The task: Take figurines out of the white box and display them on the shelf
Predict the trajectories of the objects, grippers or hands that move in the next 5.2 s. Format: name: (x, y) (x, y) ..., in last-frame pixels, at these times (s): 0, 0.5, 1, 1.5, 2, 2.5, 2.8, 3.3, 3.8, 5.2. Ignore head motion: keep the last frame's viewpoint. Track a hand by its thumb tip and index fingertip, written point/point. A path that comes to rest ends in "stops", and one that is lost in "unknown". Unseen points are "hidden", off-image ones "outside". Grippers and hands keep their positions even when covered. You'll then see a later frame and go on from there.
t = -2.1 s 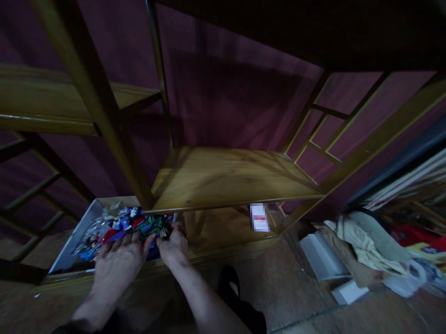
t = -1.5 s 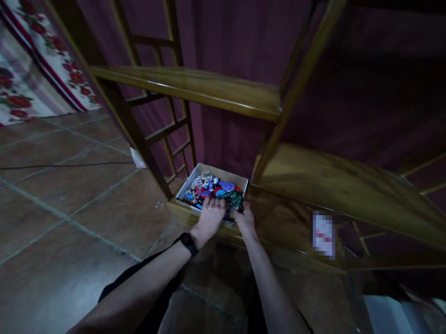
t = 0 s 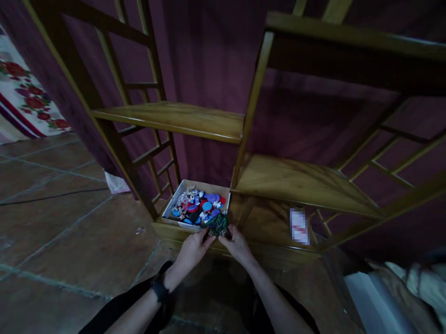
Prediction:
green action figurine: (218, 226) (239, 252) (262, 254) (277, 270) (268, 277) (255, 271) (250, 261) (256, 262) (280, 273) hidden
left hand: (213, 236)/(211, 234) (231, 265)/(228, 260) (257, 261)/(250, 253) (269, 285)/(258, 277) (254, 293)/(247, 281) (243, 284)/(239, 284) (241, 278)/(235, 279) (255, 284)/(246, 284) (284, 310)/(267, 297) unknown
right hand: (221, 237)/(222, 229) (239, 269)/(237, 258) (266, 263)/(265, 245) (270, 271)/(268, 260) (261, 276)/(262, 263) (255, 275)/(258, 260) (255, 273)/(257, 256) (268, 287)/(268, 265) (288, 297)/(288, 274) unknown

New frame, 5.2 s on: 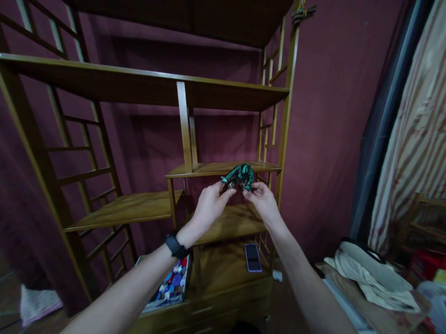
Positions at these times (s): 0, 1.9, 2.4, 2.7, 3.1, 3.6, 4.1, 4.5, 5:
green action figurine: (241, 177) hidden hidden (250, 153) stops

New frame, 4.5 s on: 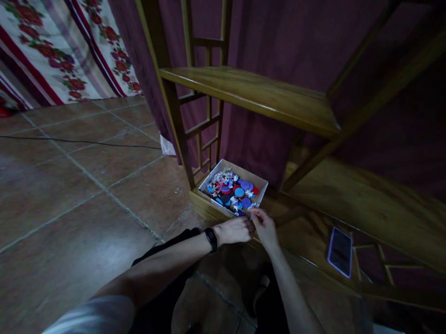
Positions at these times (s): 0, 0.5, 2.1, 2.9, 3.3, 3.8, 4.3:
silver figurine with pale branching parts: (222, 178) (224, 177) (234, 189) (239, 205) (240, 214) (252, 218) (252, 217)
left hand: (248, 232)/(250, 235) (233, 189)/(235, 189) (234, 195)/(230, 194) (231, 212)/(231, 206) (229, 224)/(232, 222) (234, 228)/(236, 227) (231, 226)/(233, 225)
right hand: (255, 216)/(250, 211) (251, 206)/(250, 200) (246, 198)/(241, 196) (246, 223)/(242, 215) (245, 238)/(242, 229) (251, 236)/(247, 228) (250, 230)/(246, 224)

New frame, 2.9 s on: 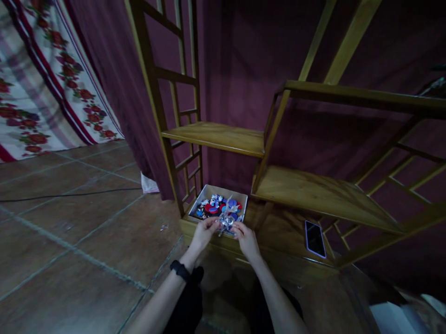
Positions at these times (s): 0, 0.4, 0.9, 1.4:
silver figurine with pale branching parts: (227, 220) (230, 228) (240, 229) (240, 228)
left hand: (221, 222)/(221, 219) (221, 234)/(224, 232) stops
right hand: (235, 229)/(230, 224) (236, 241)/(233, 236) (241, 241)/(237, 236) (240, 238)/(236, 234)

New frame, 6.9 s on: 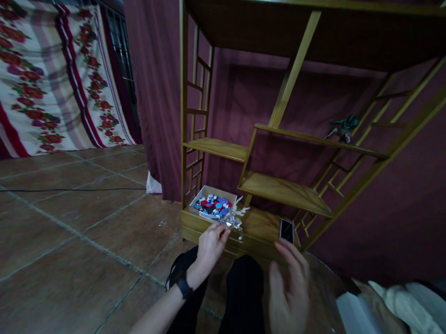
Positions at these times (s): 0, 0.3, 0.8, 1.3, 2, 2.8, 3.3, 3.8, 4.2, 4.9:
silver figurine with pale branching parts: (233, 219) (242, 227) (248, 227) (252, 219) (265, 211) (270, 206) (258, 223) (241, 227) (237, 227) (234, 229)
left hand: (228, 231)/(230, 234) (238, 239)/(240, 241) (241, 241)/(241, 239) (246, 233)/(247, 229) (257, 222)/(260, 221) (260, 219)/(262, 214) (242, 234)/(248, 226) (234, 237)/(236, 235) (232, 237)/(231, 235) (229, 239)/(231, 238)

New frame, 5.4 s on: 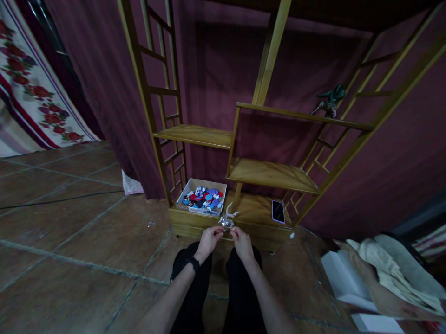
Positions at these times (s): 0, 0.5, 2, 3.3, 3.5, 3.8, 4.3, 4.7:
silver figurine with pale branching parts: (226, 221) (227, 221) (240, 209) (245, 201) (246, 200) (254, 191) (274, 175) (323, 122)
left hand: (224, 233)/(225, 231) (224, 233)/(225, 231) (230, 226)/(232, 219) (236, 215)/(237, 210) (239, 211)/(240, 207) (247, 206)/(248, 202) (266, 189)/(267, 186) (312, 141)/(310, 138)
right hand: (234, 233)/(229, 233) (234, 232)/(230, 230) (237, 221)/(234, 220) (250, 225)/(245, 218) (254, 223)/(247, 215) (267, 210)/(257, 205) (289, 193)/(278, 187) (340, 143)/(325, 140)

